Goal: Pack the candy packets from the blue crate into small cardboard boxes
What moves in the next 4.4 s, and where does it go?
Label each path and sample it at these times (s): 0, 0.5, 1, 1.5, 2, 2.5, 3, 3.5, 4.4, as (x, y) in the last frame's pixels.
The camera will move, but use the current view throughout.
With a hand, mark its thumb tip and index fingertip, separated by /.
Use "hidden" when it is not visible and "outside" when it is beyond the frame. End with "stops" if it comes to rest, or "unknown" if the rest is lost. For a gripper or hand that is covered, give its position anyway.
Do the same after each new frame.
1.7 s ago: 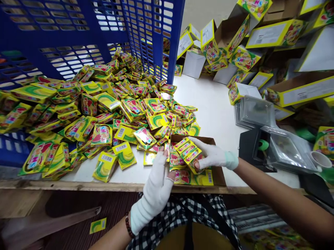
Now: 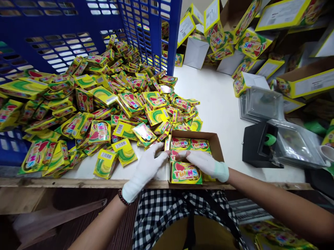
bunch of yellow candy packets: hidden (162, 145) (155, 160) (158, 131) (139, 143) (119, 174) (135, 164) (138, 162) (146, 173)
right hand: (183, 155)/(175, 162) (183, 152)/(176, 158) (168, 154)/(155, 149) (162, 134)/(160, 128) (148, 145)/(138, 139) (132, 168)/(121, 165) (147, 151)/(137, 153) (145, 148)/(138, 152) (152, 170)/(141, 167)

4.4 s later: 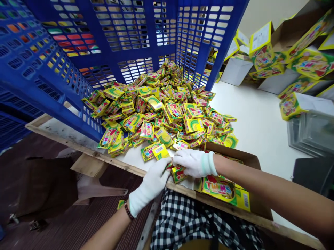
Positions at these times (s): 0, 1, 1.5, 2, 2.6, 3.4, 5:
bunch of yellow candy packets: (178, 174) (213, 142) (256, 145) (271, 150) (245, 164) (219, 182) (217, 188)
right hand: (184, 172)/(175, 167) (206, 143)/(203, 119) (250, 153)/(256, 140) (253, 155)/(266, 148) (246, 168)/(225, 154) (210, 157)/(210, 164) (171, 143)/(175, 144)

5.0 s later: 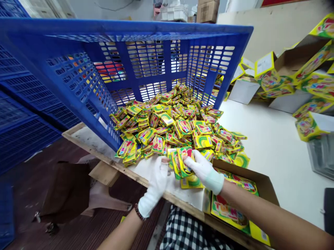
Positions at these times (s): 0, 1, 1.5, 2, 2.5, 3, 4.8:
bunch of yellow candy packets: (182, 162) (173, 174) (189, 151) (319, 171) (272, 174) (284, 175) (225, 178)
open cardboard candy box: (241, 203) (241, 203) (241, 203) (241, 203) (242, 192) (242, 191) (240, 189)
left hand: (166, 159)/(167, 161) (131, 146)/(126, 141) (174, 141)/(176, 146) (214, 173)/(218, 162) (241, 205)/(248, 183) (242, 215)/(250, 191) (212, 166)/(211, 160)
right hand: (182, 156)/(185, 158) (177, 183)/(171, 168) (186, 148)/(183, 142) (305, 176)/(314, 164) (271, 183)/(274, 163) (282, 185)/(287, 171) unknown

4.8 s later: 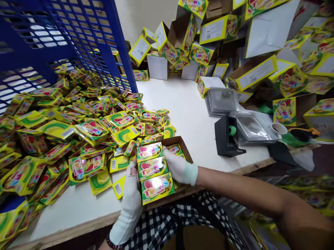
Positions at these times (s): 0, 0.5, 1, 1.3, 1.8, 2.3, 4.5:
yellow candy packet: hidden (132, 175) (105, 189) (133, 173) (183, 176) (179, 183) (182, 180)
yellow candy packet: hidden hidden hidden hidden (100, 180) (128, 168) hidden
left hand: (133, 167)/(138, 158) (125, 176)/(131, 167) (107, 200)/(98, 185) (119, 182)/(143, 169) (98, 170)/(94, 165) (120, 175)/(113, 166) (143, 162)/(148, 158)

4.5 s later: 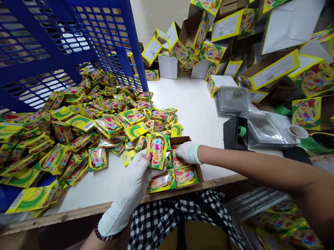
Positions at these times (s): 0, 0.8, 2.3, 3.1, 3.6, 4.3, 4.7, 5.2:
yellow candy packet: (157, 151) (182, 159) hidden hidden hidden hidden hidden hidden
yellow candy packet: hidden hidden (121, 168) (141, 136) (186, 164) (185, 175) stops
yellow candy packet: hidden hidden hidden hidden (136, 159) (119, 163) (144, 158) (184, 158)
left hand: (151, 153)/(155, 150) (168, 164)/(165, 149) (107, 167)/(114, 157) (146, 145)/(150, 143) (142, 163)/(136, 151) (114, 164)/(120, 159) (136, 158)/(144, 153) (143, 146)/(138, 145)
right hand: (183, 159)/(181, 157) (182, 144)/(181, 140) (178, 158)/(173, 150) (165, 139)/(161, 135) (195, 160)/(195, 156) (192, 178)/(183, 168) (170, 162)/(169, 159) (187, 157)/(189, 152)

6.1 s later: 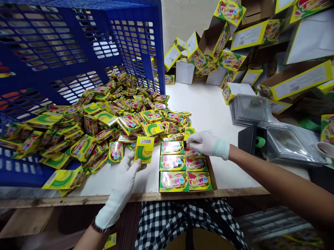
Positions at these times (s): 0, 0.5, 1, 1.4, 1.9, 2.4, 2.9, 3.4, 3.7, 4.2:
yellow candy packet: (144, 149) (190, 135) (190, 148) (190, 147) (190, 149) (193, 151) (193, 151) (193, 151) hidden hidden
yellow candy packet: hidden hidden hidden hidden (153, 133) (179, 151) (210, 174) (195, 179) (200, 179) (200, 179)
yellow candy packet: hidden hidden hidden hidden hidden (151, 130) (151, 130) (150, 130) (154, 131) (199, 158)
left hand: (144, 158)/(144, 152) (170, 149)/(172, 144) (178, 167)/(175, 152) (155, 140)/(154, 130) (153, 136)/(148, 129) unknown
right hand: (188, 146)/(188, 148) (198, 134)/(192, 129) (197, 145)/(196, 147) (196, 153)/(196, 153) (195, 153)/(194, 149) (194, 152)/(190, 148) (209, 162)/(209, 163) (202, 178)/(201, 175) (192, 161)/(189, 157) (203, 157)/(200, 156)

